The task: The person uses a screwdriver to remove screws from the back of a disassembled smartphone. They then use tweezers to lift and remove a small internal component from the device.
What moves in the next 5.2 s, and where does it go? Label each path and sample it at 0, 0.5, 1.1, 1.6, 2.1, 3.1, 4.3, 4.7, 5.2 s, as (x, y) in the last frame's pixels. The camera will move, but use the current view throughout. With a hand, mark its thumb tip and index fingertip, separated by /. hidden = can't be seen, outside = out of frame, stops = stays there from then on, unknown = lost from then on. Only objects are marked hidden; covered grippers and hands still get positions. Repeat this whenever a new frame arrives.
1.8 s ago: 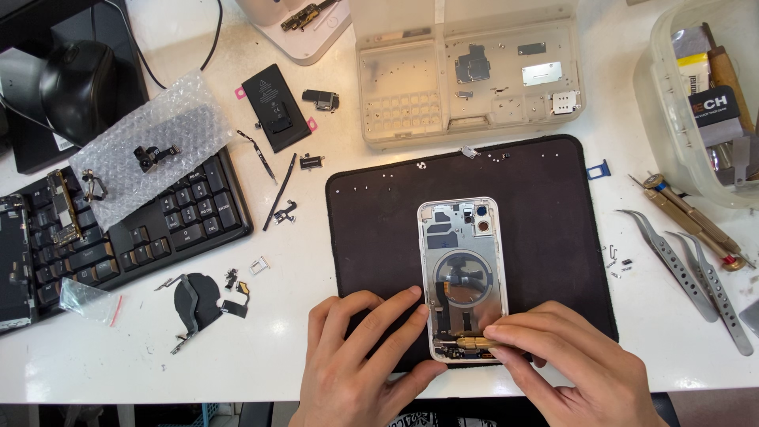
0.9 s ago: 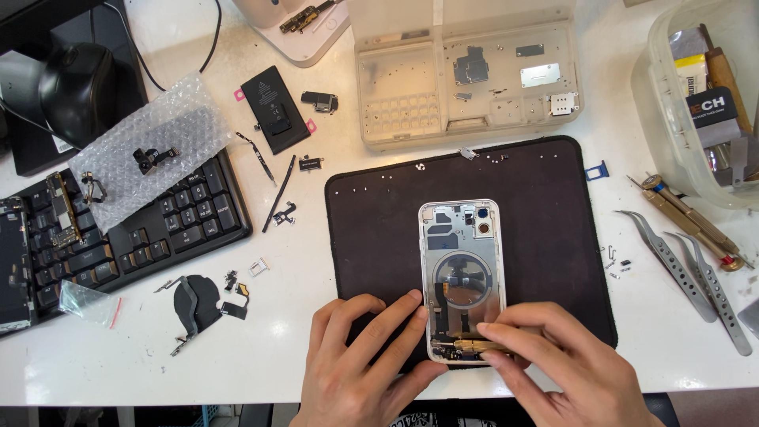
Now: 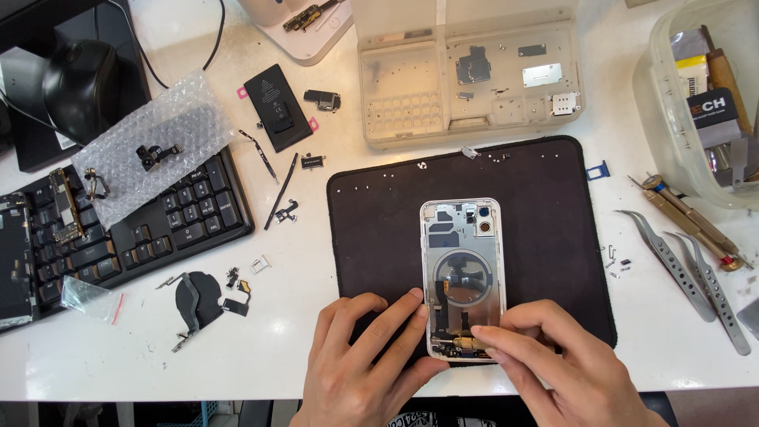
brass screwdriver with dark end cap: (484, 344) (486, 344) (480, 344) (479, 343) (477, 342) (534, 342) (608, 328) (655, 294) (652, 274)
left hand: (444, 369)/(421, 318) (444, 370)/(421, 320) (444, 369)/(421, 318) (445, 366)/(422, 316) (447, 365)/(420, 316) (436, 367)/(429, 345) (424, 379)/(430, 357) (435, 360)/(439, 345) (442, 353)/(445, 339)
right hand: (496, 356)/(481, 324) (489, 358)/(480, 319) (497, 358)/(484, 323) (495, 351)/(479, 316) (486, 353)/(479, 317) (539, 347)/(545, 319) (600, 325)/(622, 304) (645, 286)/(665, 283) outside

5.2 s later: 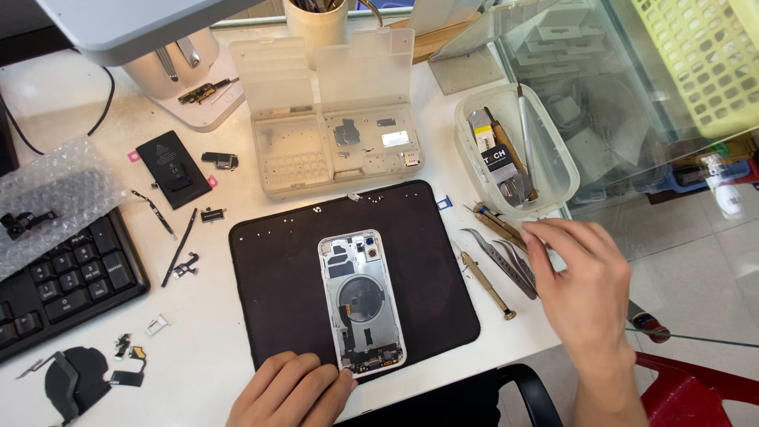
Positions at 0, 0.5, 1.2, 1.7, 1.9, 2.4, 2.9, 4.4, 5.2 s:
brass screwdriver with blue band: (498, 228) (502, 241) (387, 234) (264, 226) (260, 226) (343, 302) (374, 326) (400, 371) (378, 370)
left hand: (346, 389)/(347, 375) (351, 399)/(333, 384) (296, 379)/(284, 377) (288, 375)/(277, 375) (290, 375)/(280, 376) (304, 368)/(271, 343) (333, 374)/(318, 367) (349, 391)/(333, 363) (349, 388)/(335, 372)
right hand: (530, 240)/(530, 222) (533, 254)/(525, 232) (389, 242)/(383, 232) (266, 232)/(253, 192) (264, 233)/(249, 194) (352, 303)/(353, 234) (382, 324)/(389, 265) (401, 364)/(404, 329) (393, 373)/(390, 349)

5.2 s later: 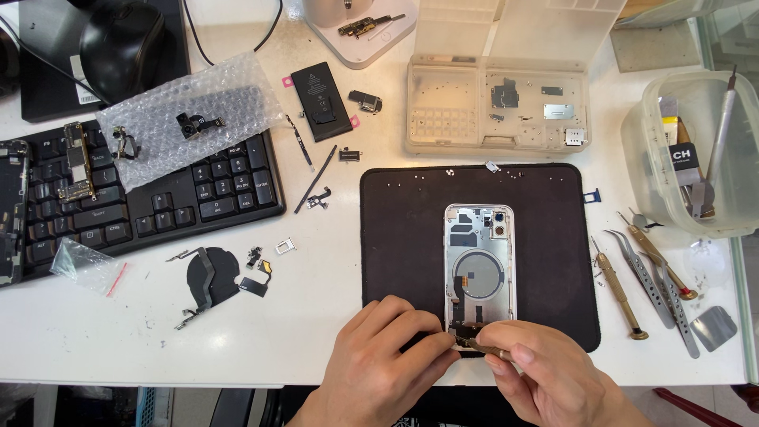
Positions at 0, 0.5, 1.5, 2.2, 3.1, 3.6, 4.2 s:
brass screwdriver with blue band: (493, 351) (485, 353) (475, 359) (470, 352) (478, 364) (467, 353) (473, 348)
left hand: (454, 360)/(446, 340) (451, 363)/(445, 345) (441, 374)/(447, 344) (439, 377)/(448, 346) (438, 371)/(448, 342) (445, 364)/(446, 347) (450, 358)/(449, 336)
right hand: (493, 356)/(519, 334) (487, 359)/(502, 346) (483, 390)/(474, 378) (491, 378)/(479, 363) (466, 374)/(461, 363) (477, 366)/(475, 352) (471, 365)/(484, 349)

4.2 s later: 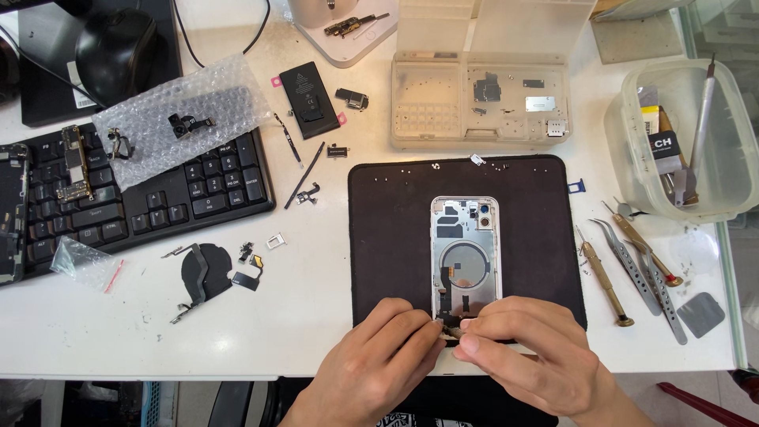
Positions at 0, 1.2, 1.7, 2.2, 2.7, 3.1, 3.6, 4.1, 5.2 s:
brass screwdriver with blue band: (458, 334) (500, 335) (500, 339) (490, 339) (520, 337) (564, 320) (562, 307) (555, 297) (498, 243)
left hand: (439, 348)/(437, 326) (439, 348)/(434, 323) (433, 348)/(432, 324) (430, 350)/(431, 333) (432, 354)/(435, 337) (430, 351)/(434, 332) (432, 354)/(436, 334) (429, 353)/(443, 325) (423, 329)/(414, 299)
right hand: (458, 353)/(466, 334) (499, 338)/(535, 302) (497, 341)/(533, 310) (487, 343)/(522, 315) (521, 336)/(566, 300) (561, 314)/(621, 278) (544, 309)/(612, 258) (542, 299)/(602, 247) (495, 254)/(520, 187)

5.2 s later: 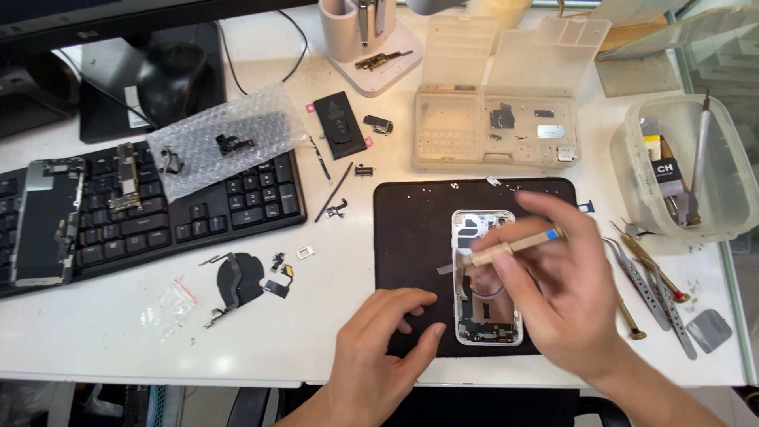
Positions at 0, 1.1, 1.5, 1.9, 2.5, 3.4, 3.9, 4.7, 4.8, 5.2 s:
brass screwdriver with blue band: (508, 249) (524, 310) (528, 310) (522, 310) (539, 321) (518, 347) (501, 342) (488, 347) stops
left hand: (438, 330)/(430, 301) (465, 335)/(458, 330) (462, 335)/(457, 330) (462, 336)/(457, 330) (469, 349)/(463, 325) stops
right hand: (505, 259)/(527, 198) (532, 310)/(552, 261) (534, 310)/(556, 261) (527, 313)/(549, 264) (538, 328)/(579, 283) (510, 356)/(543, 320) (509, 352)/(513, 335) (512, 385)/(499, 364) (506, 379)/(495, 357) (489, 363)/(491, 349)

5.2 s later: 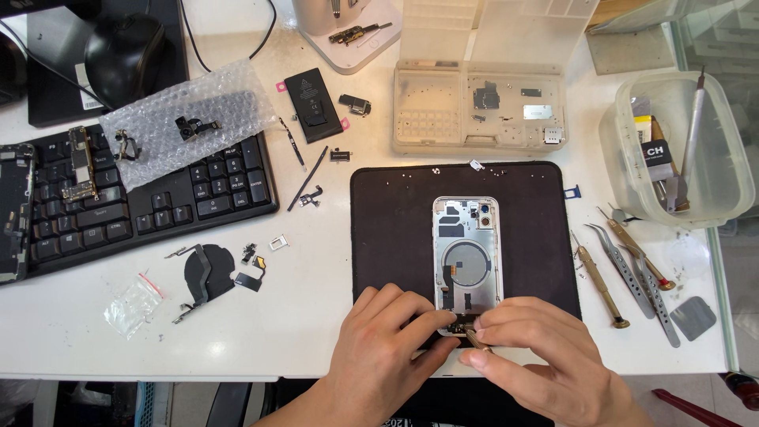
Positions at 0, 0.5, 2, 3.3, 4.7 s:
brass screwdriver with blue band: (476, 339) (479, 345) (437, 170) (524, 281) (521, 338)
left hand: (453, 347)/(449, 321) (444, 371)/(456, 322) (431, 320)/(411, 298) (455, 301)/(452, 290) (462, 349)/(463, 322)
right hand: (471, 358)/(472, 346) (483, 362)/(476, 345) (437, 173)/(441, 153) (533, 278)/(542, 247) (520, 344)/(554, 317)

